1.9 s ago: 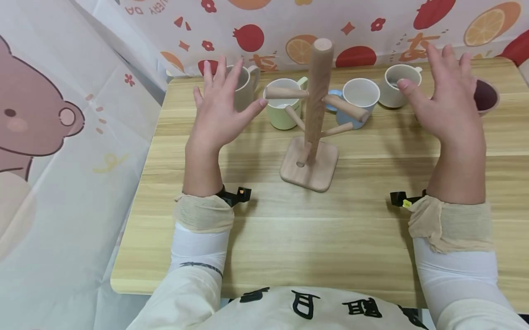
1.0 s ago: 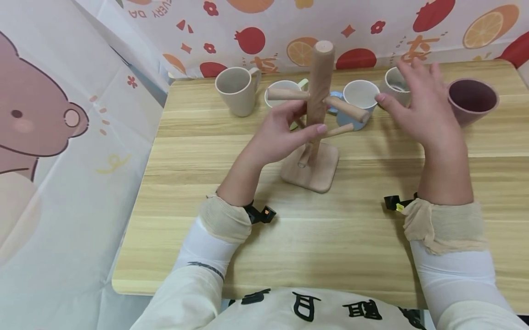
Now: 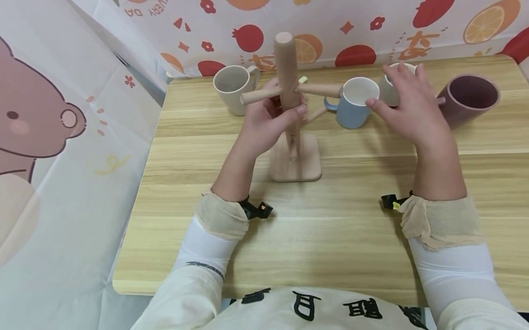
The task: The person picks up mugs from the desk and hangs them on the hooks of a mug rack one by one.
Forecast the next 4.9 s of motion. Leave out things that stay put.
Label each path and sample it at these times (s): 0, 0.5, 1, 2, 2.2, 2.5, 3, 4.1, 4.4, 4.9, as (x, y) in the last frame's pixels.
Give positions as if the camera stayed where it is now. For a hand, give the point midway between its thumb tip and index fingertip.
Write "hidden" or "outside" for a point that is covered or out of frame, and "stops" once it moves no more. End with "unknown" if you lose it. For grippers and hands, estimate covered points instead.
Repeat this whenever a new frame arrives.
light blue mug: (356, 103) (356, 103) (353, 107) (362, 127) (360, 147) (351, 159) (330, 175) (305, 169) (301, 169) (301, 170)
left hand: (290, 99) (296, 112) (297, 113) (297, 112) (298, 111) (299, 110) (295, 119) (295, 125) stops
right hand: (366, 83) (348, 89) (327, 90) (341, 116) (341, 136) (331, 150) (310, 164) (295, 160) stops

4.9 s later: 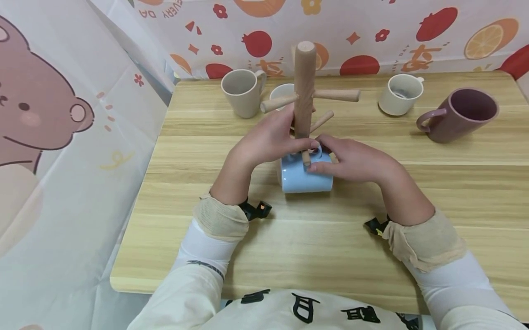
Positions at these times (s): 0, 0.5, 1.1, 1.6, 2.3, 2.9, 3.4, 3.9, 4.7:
wooden mug rack: (303, 115) (302, 115) (303, 114) (302, 114) (311, 115) (320, 117) stops
light blue mug: (307, 172) (309, 173) (307, 172) (307, 172) (303, 176) (298, 172) (295, 169) stops
left hand: (303, 127) (301, 129) (303, 132) (303, 126) (308, 130) (310, 130) (307, 136) stops
right hand: (299, 160) (300, 151) (300, 96) (272, 89) (289, 70) (288, 88) (292, 82) (289, 81) (295, 91)

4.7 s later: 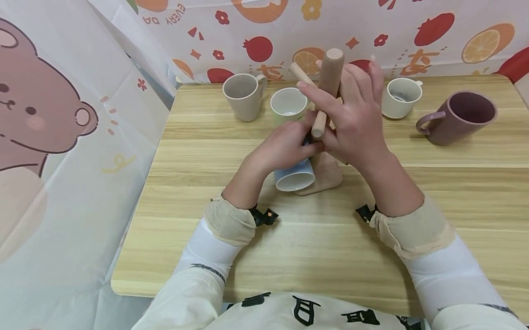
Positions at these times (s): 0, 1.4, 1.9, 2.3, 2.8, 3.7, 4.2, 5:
large purple mug: (460, 117) (460, 117) (460, 117) (447, 121) (443, 127) (427, 141) (422, 141) (410, 153)
right hand: (296, 94) (435, 60) (445, 91) (436, 100) (428, 108) (404, 128) (400, 138) (390, 145)

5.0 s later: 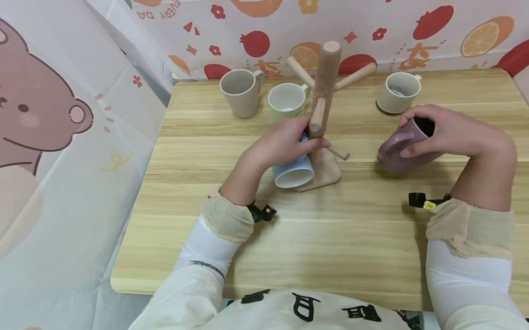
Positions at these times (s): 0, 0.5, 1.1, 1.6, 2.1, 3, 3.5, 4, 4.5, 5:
large purple mug: (409, 147) (385, 155) (368, 160) (361, 165) (356, 166) (343, 163) stops
right hand: (389, 140) (369, 150) (349, 150) (338, 153) (332, 150) (319, 138) (315, 138) stops

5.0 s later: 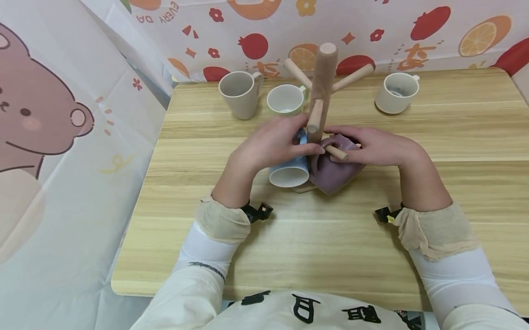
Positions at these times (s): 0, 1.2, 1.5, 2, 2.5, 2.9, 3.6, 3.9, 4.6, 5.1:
large purple mug: (338, 165) (338, 166) (339, 166) (339, 167) (339, 167) (339, 167) (339, 167) (339, 167) (333, 176) (326, 180)
left hand: (304, 142) (314, 129) (314, 127) (313, 128) (314, 124) (316, 134) (314, 135) (314, 135) (317, 135) (317, 140)
right hand: (315, 142) (315, 142) (321, 136) (343, 107) (289, 102) (298, 91) (293, 96) (291, 97) (301, 97) (306, 102)

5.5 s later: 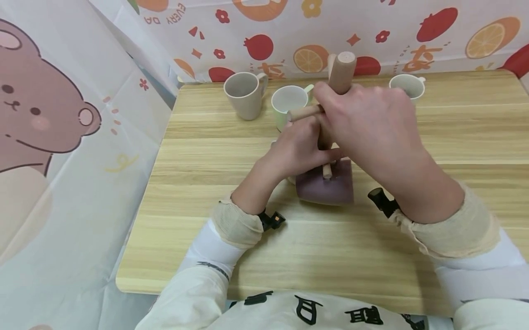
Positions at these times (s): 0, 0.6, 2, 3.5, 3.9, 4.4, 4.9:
short white mug: (407, 87) (407, 87) (407, 87) (397, 99) (397, 101) (397, 105) (398, 109)
right hand: (319, 107) (331, 90) (314, 92) (366, 95) (367, 97) (370, 100) (372, 104)

